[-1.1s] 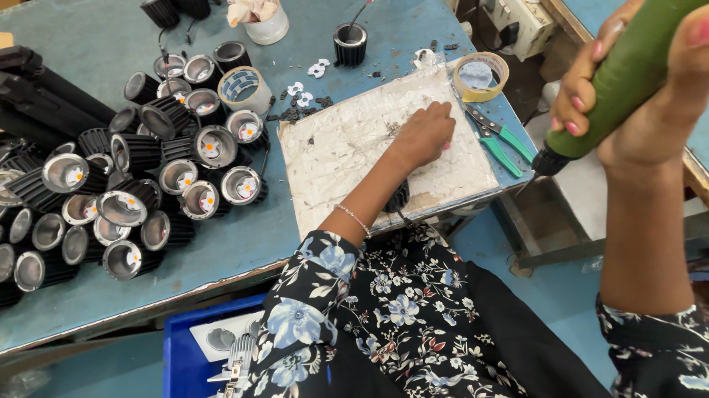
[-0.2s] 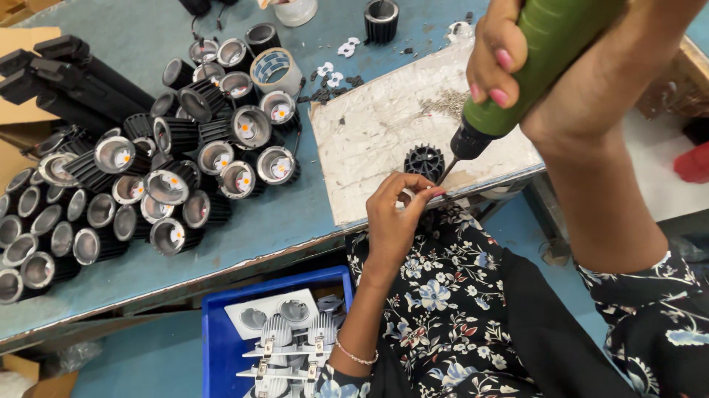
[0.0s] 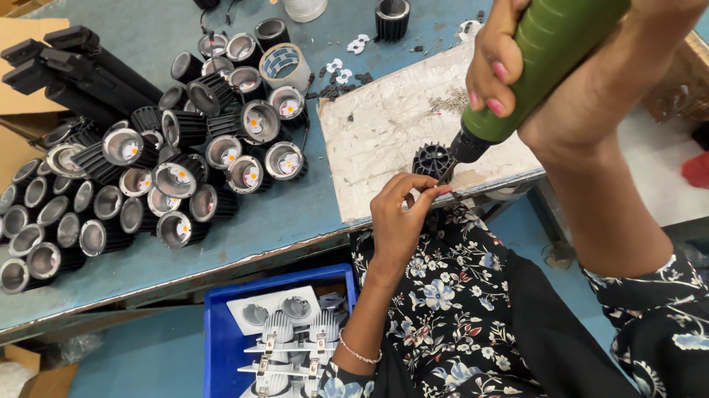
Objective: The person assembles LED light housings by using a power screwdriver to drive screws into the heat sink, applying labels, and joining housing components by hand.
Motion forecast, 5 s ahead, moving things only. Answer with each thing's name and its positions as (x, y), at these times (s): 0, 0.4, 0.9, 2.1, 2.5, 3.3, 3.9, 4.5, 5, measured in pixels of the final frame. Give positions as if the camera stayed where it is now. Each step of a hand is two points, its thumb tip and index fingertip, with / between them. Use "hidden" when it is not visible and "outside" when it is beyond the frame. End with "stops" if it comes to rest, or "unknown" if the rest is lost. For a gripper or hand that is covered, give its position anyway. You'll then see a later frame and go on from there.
green power screwdriver: (530, 64) (523, 67) (555, 54) (525, 62) (507, 62) (474, 65) (460, 67) stops
black finned heat sink housing with wire: (433, 163) (433, 163) (433, 163) (410, 175) (413, 175) (411, 172) (418, 173) stops
small metal screw: (440, 184) (438, 181) (453, 169) (450, 168) (430, 161) (422, 158) hidden hidden hidden
left hand: (444, 188)/(434, 186) (436, 186)/(438, 181) (447, 190)/(399, 125) (442, 180)/(433, 158) (436, 171)/(436, 159) (434, 174)/(427, 160) (448, 194)/(433, 167) stops
right hand: (675, 20)/(522, 55) (666, 29)/(519, 46) outside/(566, 44) (609, 7)/(531, 59) (585, 10)/(515, 59) (526, 35)/(475, 48) (497, 21)/(461, 42) (500, 21)/(457, 47) (498, 21)/(454, 55)

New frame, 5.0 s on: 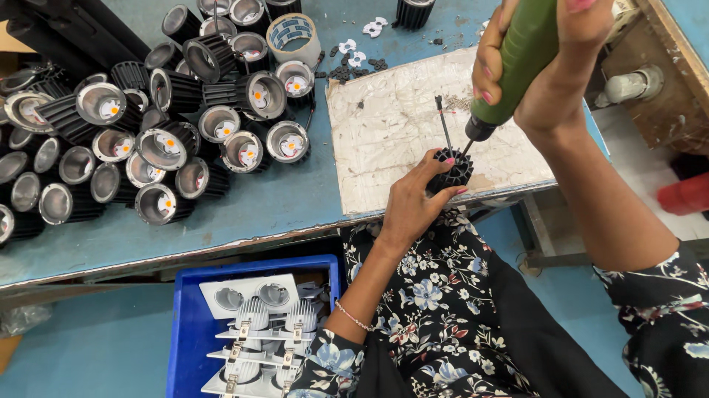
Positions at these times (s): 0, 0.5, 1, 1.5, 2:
green power screwdriver: (517, 62) (533, 58) (532, 59) (517, 60) (539, 58)
right hand: (586, 13)/(509, 47) (623, 14)/(524, 41) (611, 7)/(526, 39) (500, 14)/outside outside/(531, 31)

